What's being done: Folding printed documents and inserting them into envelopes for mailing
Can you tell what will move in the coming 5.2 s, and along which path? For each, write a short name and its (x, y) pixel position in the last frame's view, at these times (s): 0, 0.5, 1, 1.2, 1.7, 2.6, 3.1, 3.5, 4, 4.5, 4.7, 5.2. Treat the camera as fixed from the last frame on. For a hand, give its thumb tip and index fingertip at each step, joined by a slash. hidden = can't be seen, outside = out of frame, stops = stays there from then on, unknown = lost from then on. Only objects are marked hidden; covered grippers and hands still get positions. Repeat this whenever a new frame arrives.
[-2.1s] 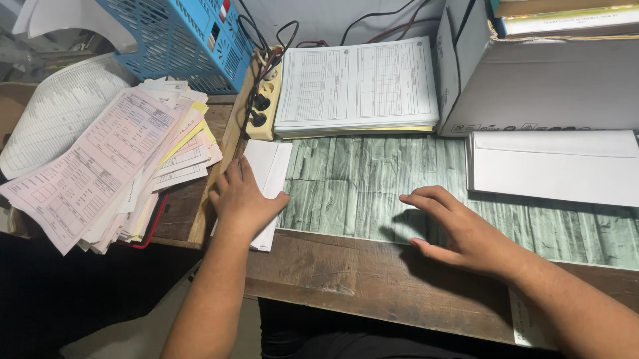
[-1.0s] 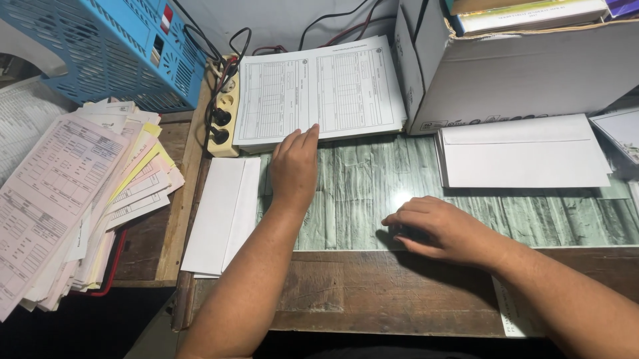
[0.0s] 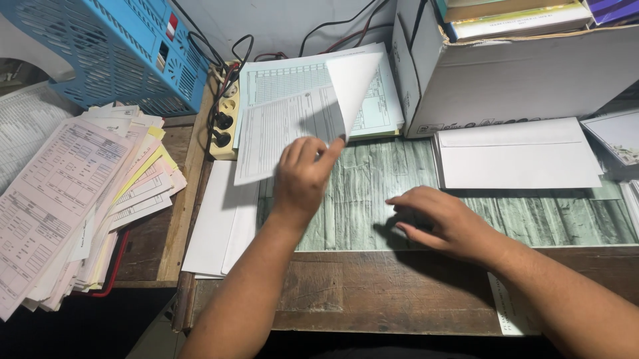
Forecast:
white printed form sheet: (305, 120) (379, 219) (367, 186) (366, 209) (363, 206) (357, 211) (352, 211) (351, 213) (347, 215) stops
left hand: (330, 151)/(340, 146) (371, 271)/(374, 263) (351, 190)/(356, 168) (361, 227)/(360, 189) (347, 206)/(348, 185) (370, 251)/(373, 197) (374, 254)/(385, 209) (370, 251)/(359, 186) (357, 255)/(349, 187) (357, 255)/(346, 185) (357, 255)/(347, 185) (363, 255)/(354, 185)
right hand: (401, 228)/(391, 206) (432, 229)/(407, 226) (447, 171)/(437, 176) (433, 177)/(429, 164) (432, 186)/(441, 149) (433, 187)/(427, 170) (403, 235)/(386, 189) (401, 223)/(391, 192) (392, 235)/(381, 202) (384, 240)/(375, 206) stops

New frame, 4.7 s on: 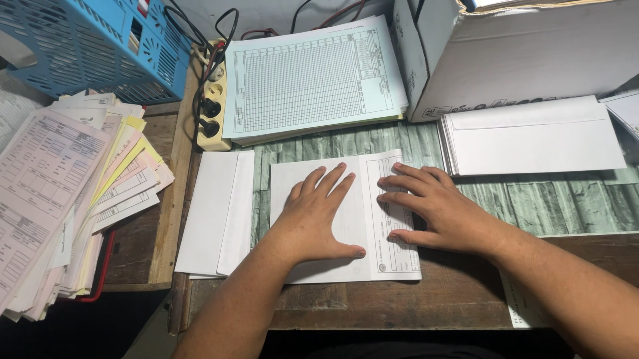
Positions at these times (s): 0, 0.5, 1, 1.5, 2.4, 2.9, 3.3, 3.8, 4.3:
left hand: (362, 255)/(349, 179) (369, 255)/(357, 178) (371, 251)/(360, 179) (371, 251)/(360, 179) (370, 251)/(359, 179) (372, 251)/(361, 179) (371, 252)/(360, 179) (371, 256)/(359, 181) (373, 255)/(362, 175)
right hand: (388, 236)/(379, 201) (386, 239)/(376, 202) (385, 240)/(374, 201) (385, 240)/(373, 201) (383, 238)/(374, 194) (385, 237)/(374, 191) (384, 228)/(383, 175) (393, 280)/(394, 208) (401, 284)/(403, 217)

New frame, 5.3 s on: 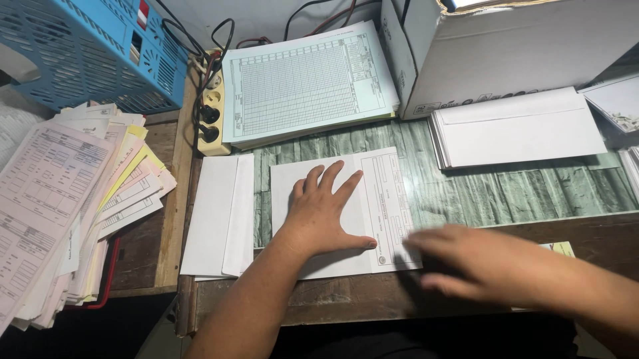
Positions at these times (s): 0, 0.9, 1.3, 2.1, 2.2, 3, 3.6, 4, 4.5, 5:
white printed form sheet: (349, 211) (358, 159) (352, 168) (370, 195) (368, 195) (368, 203) (356, 201) (351, 201) stops
left hand: (375, 248)/(360, 172) (371, 198)/(317, 123) (290, 229)/(234, 140) (372, 233)/(371, 186) (372, 233)/(368, 188) (371, 238)/(356, 206) (331, 196)/(342, 159) (354, 214)/(351, 165) (352, 225)/(347, 176) (349, 224)/(347, 174)
right hand: (425, 283)/(402, 241) (421, 174)/(424, 153) (413, 183)/(413, 176) (407, 190)/(417, 144) (402, 193)/(404, 162) (393, 210)/(378, 194) (386, 221)/(376, 185) (379, 225)/(377, 179) stops

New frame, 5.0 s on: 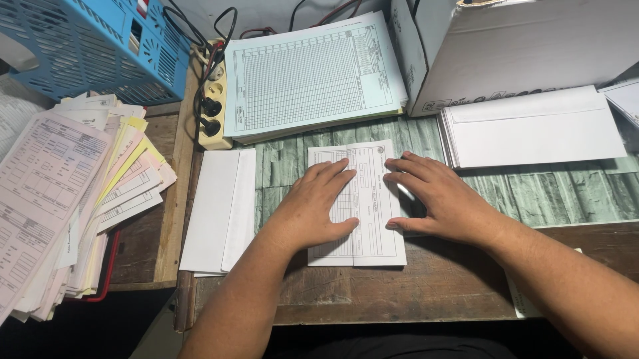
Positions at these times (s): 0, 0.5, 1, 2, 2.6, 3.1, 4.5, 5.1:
left hand: (352, 224)/(352, 173) (352, 220)/(356, 175) (352, 218)/(357, 175) (357, 227)/(357, 173) (356, 228)/(357, 173) (361, 243)/(357, 172) (366, 247)/(358, 168) (368, 248)/(358, 159)
right hand: (387, 227)/(384, 178) (385, 226)/(386, 175) (386, 227)/(388, 177) (386, 232)/(388, 165) (387, 225)/(388, 164) (395, 274)/(384, 170) (398, 288)/(419, 272) (389, 219)/(385, 172)

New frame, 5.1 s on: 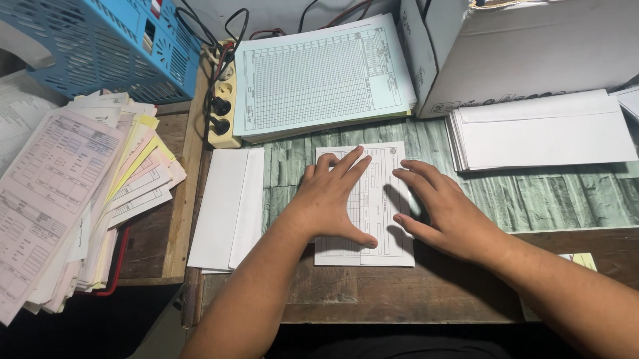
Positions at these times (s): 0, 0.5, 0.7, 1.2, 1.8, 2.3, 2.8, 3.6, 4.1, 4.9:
white printed form sheet: (363, 203) (363, 202) (373, 191) (392, 207) (380, 210) (377, 205) (392, 203) stops
left hand: (376, 247)/(367, 159) (377, 253)/(367, 156) (391, 225)/(369, 140) (312, 145)/(331, 143) (346, 167)/(319, 135) (344, 175)/(340, 191) (383, 207)/(387, 193) (390, 219)/(398, 172) (399, 225)/(399, 177) (405, 227)/(402, 176)
right hand: (397, 219)/(393, 173) (402, 215)/(421, 148) (410, 202)/(420, 145) (413, 200)/(419, 197) (412, 214)/(407, 196) (410, 217)/(402, 192) (416, 221)/(406, 196) (418, 229)/(415, 167) stops

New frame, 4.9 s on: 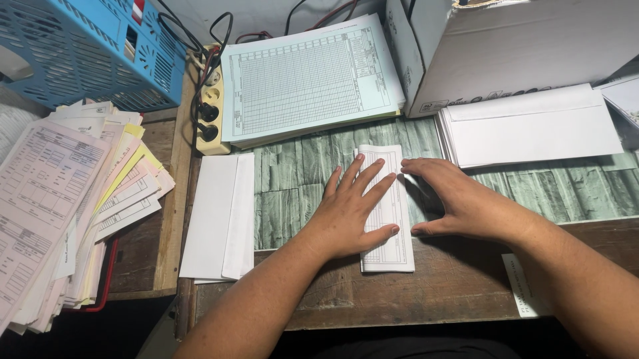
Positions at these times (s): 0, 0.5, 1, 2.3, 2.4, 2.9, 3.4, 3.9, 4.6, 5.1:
white printed form sheet: (385, 207) (385, 207) (384, 208) (390, 210) (388, 209) (395, 206) (393, 206) (402, 229) (418, 235) (422, 258)
white envelope: (529, 126) (529, 126) (529, 126) (529, 126) (529, 126) (530, 126) (464, 153) (421, 177) (420, 170) (388, 192)
left hand: (398, 229)/(393, 178) (398, 232)/(391, 176) (398, 234)/(387, 176) (391, 284)/(392, 217) (399, 254)/(391, 191) (424, 229)/(413, 182) (426, 225)/(418, 180) (421, 226)/(402, 196) (396, 219)/(422, 200) (345, 181)/(378, 157)
right hand: (412, 234)/(403, 168) (409, 236)/(403, 171) (398, 220)/(387, 170) (408, 214)/(393, 177) (427, 195)/(420, 172) (519, 160)/(508, 149) (465, 186)/(461, 170) (434, 187)/(433, 138) (462, 167)/(437, 153) (421, 202)/(398, 177)

